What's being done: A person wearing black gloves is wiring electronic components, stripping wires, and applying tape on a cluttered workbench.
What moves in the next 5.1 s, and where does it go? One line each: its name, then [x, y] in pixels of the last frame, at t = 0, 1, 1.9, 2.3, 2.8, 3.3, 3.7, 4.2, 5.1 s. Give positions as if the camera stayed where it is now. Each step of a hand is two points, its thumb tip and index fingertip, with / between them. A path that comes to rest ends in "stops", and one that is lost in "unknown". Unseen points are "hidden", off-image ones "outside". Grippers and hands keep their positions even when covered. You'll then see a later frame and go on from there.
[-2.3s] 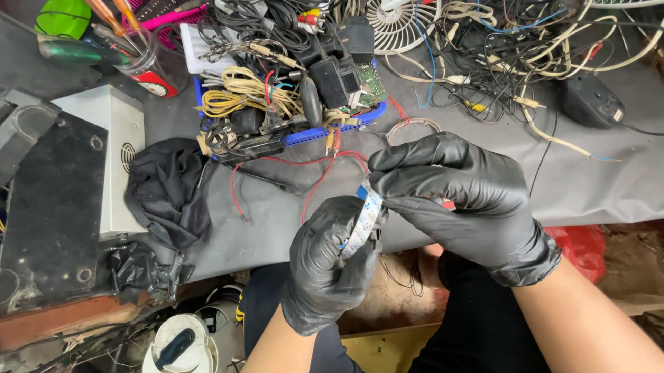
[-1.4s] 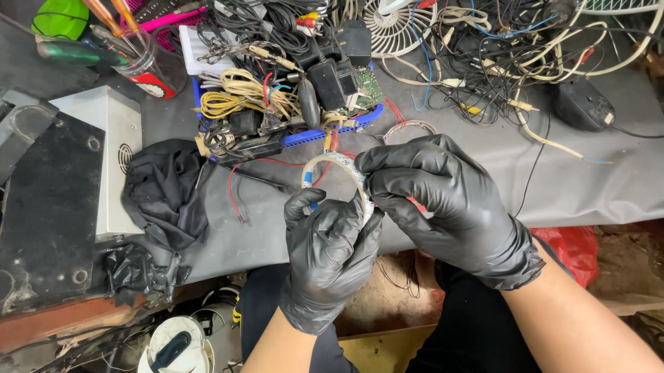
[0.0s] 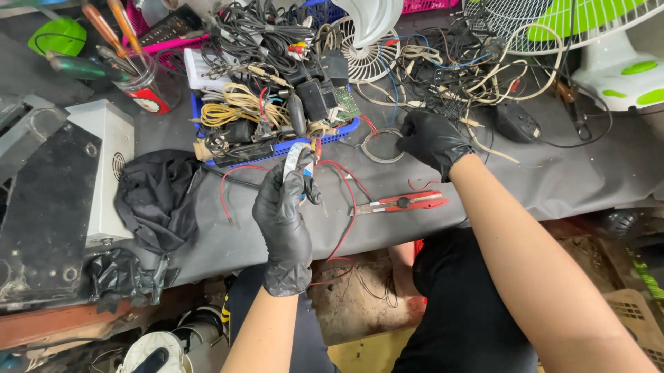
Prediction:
white tape roll with blue print: [299, 172] [370, 174] [450, 156] stops
long red wire: [351, 197] [351, 197] [320, 190] [320, 185] [309, 187] [336, 219] [342, 230] [320, 234] [296, 238]
left hand: [299, 176]/[300, 158] [322, 173]/[319, 154] [336, 194]/[329, 189] [337, 189]/[330, 186] [333, 172]/[328, 157] [357, 177]/[359, 168] [337, 177]/[347, 169] [317, 173]/[321, 175] [264, 175]/[279, 166]
right hand: [398, 145]/[406, 137] [386, 158]/[384, 150] [373, 171]/[373, 165] [349, 172]/[349, 167] [352, 171]/[352, 164] [351, 163]/[343, 164] [347, 175]/[339, 177] [320, 189]/[325, 174] [321, 222]/[317, 229]

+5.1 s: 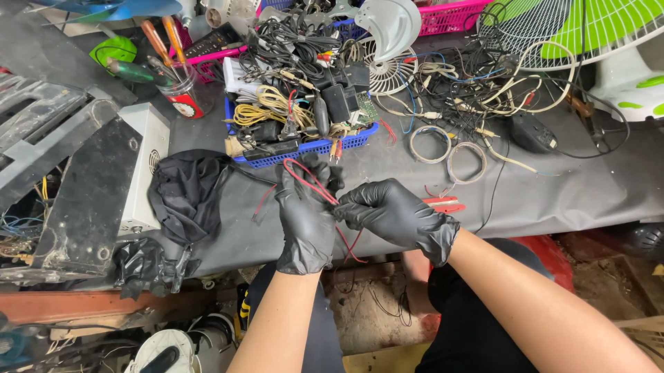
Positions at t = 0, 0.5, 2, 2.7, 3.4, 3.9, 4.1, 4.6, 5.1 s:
long red wire: [326, 194] [332, 180] [370, 195] [367, 183] [370, 177] [371, 176] [349, 181] [332, 177] [326, 178]
left hand: [289, 166]/[304, 158] [308, 159]/[322, 148] [379, 201]/[388, 179] [359, 193]/[365, 199] [378, 198]/[368, 177] [384, 193]/[380, 178] [344, 171]/[349, 162] [325, 159]/[339, 158] [316, 159]/[312, 148]
right hand: [340, 213]/[337, 219] [355, 196]/[349, 191] [367, 181]/[365, 178] [384, 169]/[376, 169] [374, 162]/[369, 170] [373, 166]/[369, 168] [369, 168]/[358, 172] [345, 192]/[347, 203] [365, 174]/[363, 187]

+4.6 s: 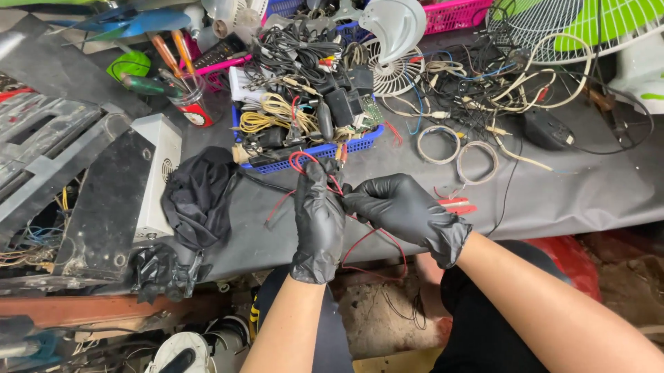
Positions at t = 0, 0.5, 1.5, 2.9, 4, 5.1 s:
white tape roll with blue print: [477, 163] [477, 163] [477, 163] [477, 163] [477, 163] [471, 148]
white tape roll with blue print: [438, 144] [438, 144] [438, 144] [438, 144] [416, 148] [410, 151]
long red wire: [334, 184] [329, 185] [375, 217] [355, 218] [358, 211] [359, 213]
left hand: [325, 167]/[340, 166] [320, 166]/[315, 155] [377, 181]/[384, 193] [295, 177]/[295, 199] [283, 177]/[282, 189] [303, 177]/[297, 214]
right hand: [348, 199]/[350, 210] [367, 181]/[366, 193] [401, 143]/[391, 130] [452, 135]/[464, 134] [416, 156]/[424, 162] [451, 165]/[467, 163]

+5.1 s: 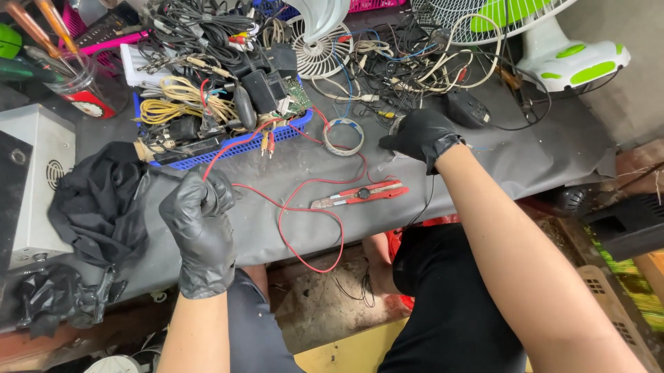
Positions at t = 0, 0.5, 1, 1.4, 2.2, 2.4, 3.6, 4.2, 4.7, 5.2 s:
white tape roll with blue print: [398, 128] [431, 130] [472, 165] [470, 156] stops
long red wire: [282, 206] [281, 205] [273, 207] [276, 203] [269, 175] [276, 175] [260, 154] [244, 182] stops
left hand: [211, 172]/[210, 214] [254, 171]/[249, 184] [250, 172]/[257, 170] [255, 175]/[263, 180] [275, 169]/[272, 159] [275, 172]/[278, 164] [271, 161]/[266, 149] [225, 157]/[252, 145] [214, 156]/[237, 141] [218, 150]/[228, 143]
right hand: [382, 146]/[398, 143] [426, 150]/[439, 155] [451, 153]/[474, 161] [288, 181]/[281, 167] [269, 143]/[265, 148] [281, 136]/[272, 135] [273, 169]/[279, 181] [246, 179]/[250, 201] [261, 174]/[265, 201] [275, 200]/[270, 209]

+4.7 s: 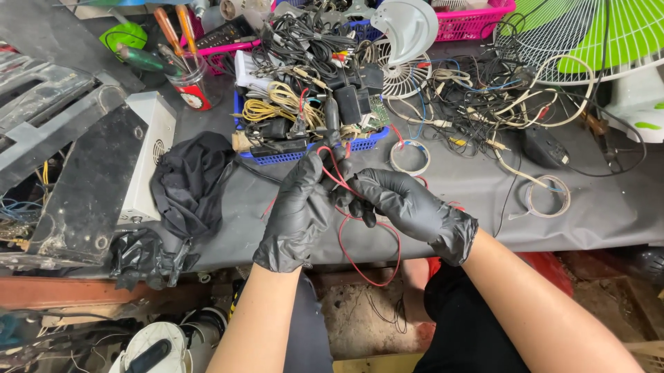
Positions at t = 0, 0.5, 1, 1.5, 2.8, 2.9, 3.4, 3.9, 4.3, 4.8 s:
long red wire: [341, 181] [335, 185] [339, 169] [331, 201] [321, 215] [320, 218] [351, 196] [368, 188] [371, 189] [370, 182]
left hand: [315, 157]/[334, 147] [316, 152]/[324, 147] [336, 159]/[344, 158] [290, 155]/[294, 158] [289, 161]/[294, 173] [288, 163]/[291, 168] [346, 173]/[355, 175] [362, 178]/[369, 177] [374, 190]/[375, 187] [362, 196]/[361, 186]
right hand: [353, 179]/[352, 204] [355, 205]/[349, 213] [352, 187]/[347, 197] [352, 203]/[342, 198] [353, 246]/[356, 242] [350, 249]/[352, 245] [367, 177]/[357, 159] [382, 175]/[374, 176] [382, 179]/[382, 180] [389, 169]/[373, 166]

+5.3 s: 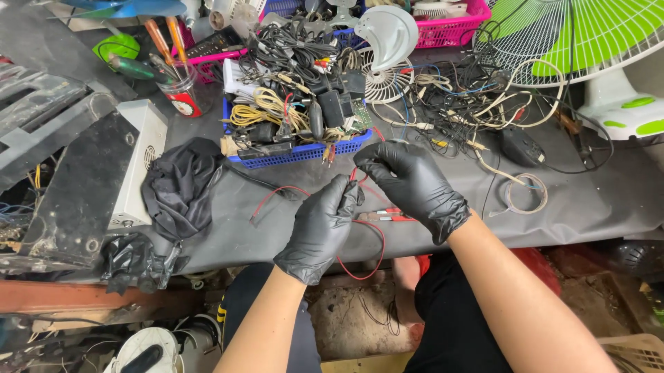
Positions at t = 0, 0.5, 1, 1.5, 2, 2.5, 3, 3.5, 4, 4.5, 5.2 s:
long red wire: [355, 178] [355, 170] [325, 174] [310, 181] [314, 190] [312, 157] [329, 171] [333, 166] [339, 176] [311, 170] [301, 184]
left hand: [354, 193]/[355, 195] [355, 181]/[359, 182] [314, 169]/[318, 159] [294, 165]/[298, 158] [270, 162]/[274, 173] [316, 171]/[316, 172] [334, 178]/[338, 175] [332, 180]/[335, 179] [346, 185]/[343, 182] [314, 177]/[314, 170] [282, 176]/[286, 166]
right hand: [365, 164]/[357, 157] [364, 148]/[358, 153] [344, 170]/[335, 175] [329, 200]/[330, 211] [334, 180]/[342, 191] [330, 181]/[327, 188] [338, 157]/[333, 165] [343, 147]/[334, 136] [348, 154]/[341, 152] [340, 162]/[333, 159] [330, 201]/[316, 196]

